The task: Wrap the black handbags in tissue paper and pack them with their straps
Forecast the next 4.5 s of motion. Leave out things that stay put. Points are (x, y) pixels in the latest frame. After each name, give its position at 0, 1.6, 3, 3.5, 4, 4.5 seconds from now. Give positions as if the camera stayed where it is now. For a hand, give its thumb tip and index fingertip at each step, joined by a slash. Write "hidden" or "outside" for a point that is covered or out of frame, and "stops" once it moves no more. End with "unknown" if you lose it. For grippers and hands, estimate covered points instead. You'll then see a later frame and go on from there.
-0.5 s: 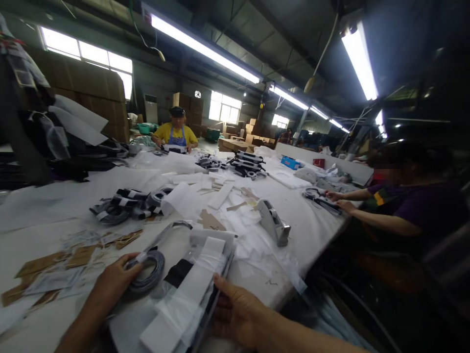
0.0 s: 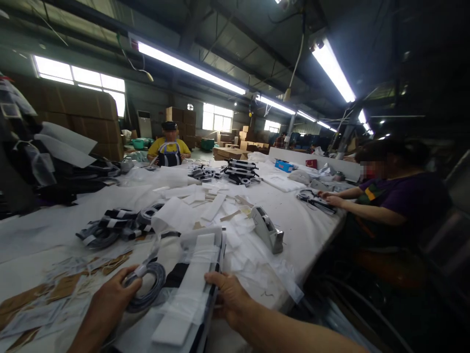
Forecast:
tissue-wrapped black handbag: (188, 289) (305, 229) stops
coiled bag strap: (147, 284) (274, 217) stops
short cardboard strip: hidden (244, 199) (215, 210) hidden hidden hidden
long cardboard strip: hidden hidden (187, 248) (187, 248) (186, 271) (183, 339)
narrow white paper sleeve: hidden hidden hidden (216, 213) (204, 204) (190, 324)
right hand: (208, 274)/(211, 274) (255, 193)/(260, 189) (220, 201)/(223, 201) (216, 207)/(216, 203) (223, 193)/(220, 194) (213, 278)/(202, 283)

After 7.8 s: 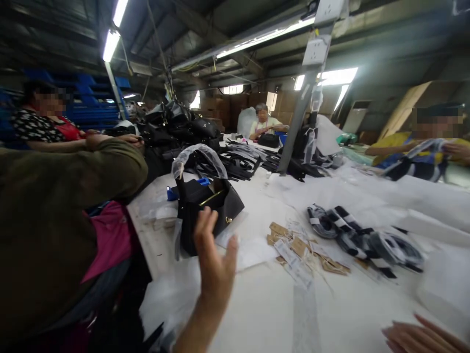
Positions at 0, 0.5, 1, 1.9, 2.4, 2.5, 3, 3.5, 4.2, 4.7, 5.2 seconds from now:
black handbag with gold clasp: (209, 211) (214, 211) (290, 249) outside outside outside outside outside outside outside outside
left hand: (234, 235)/(219, 214) (195, 194)/(192, 194) (238, 195)/(233, 191) outside/(419, 344) unknown

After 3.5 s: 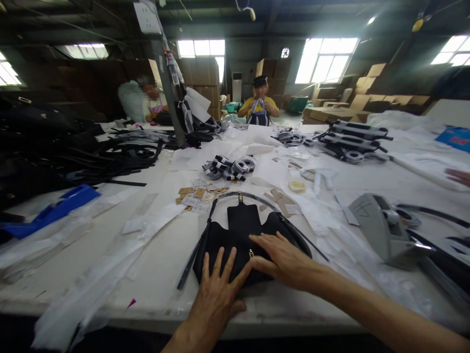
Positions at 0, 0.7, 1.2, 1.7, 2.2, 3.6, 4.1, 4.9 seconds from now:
white tissue paper sheet: (270, 171) (270, 171) (270, 171) (270, 171) (277, 149) (260, 232) (252, 235) (255, 237)
left hand: (237, 303)/(252, 265) (252, 271)/(248, 240) (243, 273)/(240, 242) unknown
right hand: (251, 273)/(249, 239) (253, 266)/(243, 228) (267, 268)/(254, 234) (260, 184)/(254, 177) (285, 132)/(284, 138) (255, 278)/(248, 249) (258, 289)/(247, 250) (260, 288)/(251, 254)

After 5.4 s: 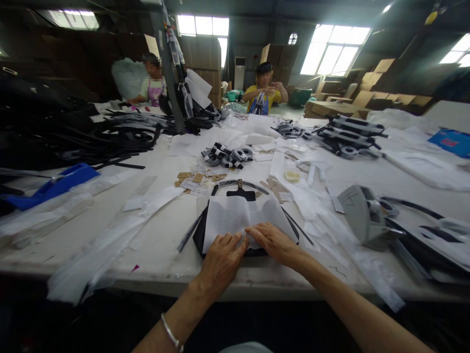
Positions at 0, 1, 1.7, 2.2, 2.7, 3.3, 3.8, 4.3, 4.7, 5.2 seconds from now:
white tissue paper sheet: (246, 221) (243, 223) (243, 220) (243, 219) (242, 222) (234, 218) (268, 228) (253, 232) (246, 234) (243, 235)
left hand: (240, 252)/(248, 240) (241, 243)/(243, 243) (237, 241)/(251, 225) (239, 243)/(245, 241) (244, 247)/(252, 242) (240, 247)/(251, 241) unknown
right hand: (251, 234)/(243, 236) (247, 235)/(245, 236) (244, 240)/(244, 236) (251, 241)/(244, 236) (254, 232)/(250, 234) (232, 216)/(236, 211) (232, 217)/(240, 214) (236, 210)/(243, 213) (239, 205)/(242, 209) (247, 199)/(252, 185)

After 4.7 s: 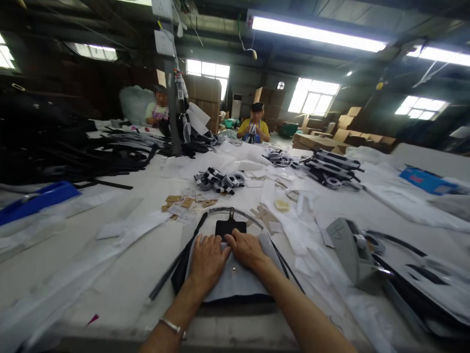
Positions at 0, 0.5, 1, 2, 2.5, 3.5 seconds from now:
left hand: (228, 246)/(222, 244) (230, 250)/(224, 240) (208, 245)/(215, 239) (218, 254)/(226, 250) (237, 308)/(241, 287) (230, 316)/(241, 288)
right hand: (228, 236)/(232, 239) (237, 229)/(243, 213) (237, 247)/(228, 242) (234, 279)/(228, 271) (236, 287)/(231, 273) (234, 280)/(234, 282)

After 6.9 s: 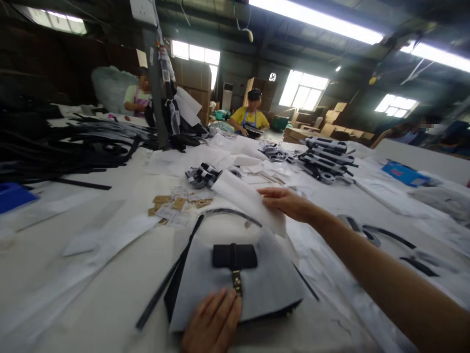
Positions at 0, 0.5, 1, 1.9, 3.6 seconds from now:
white foam pad: (248, 201) (231, 292) (232, 300) (230, 302) hidden
left hand: (225, 329)/(241, 307) (224, 336)/(241, 314) (226, 337)/(238, 326) (221, 324)/(242, 303) unknown
right hand: (260, 203)/(251, 196) (242, 280)/(232, 275) (242, 286)/(233, 288) (260, 331)/(243, 305) (278, 249)/(268, 240)

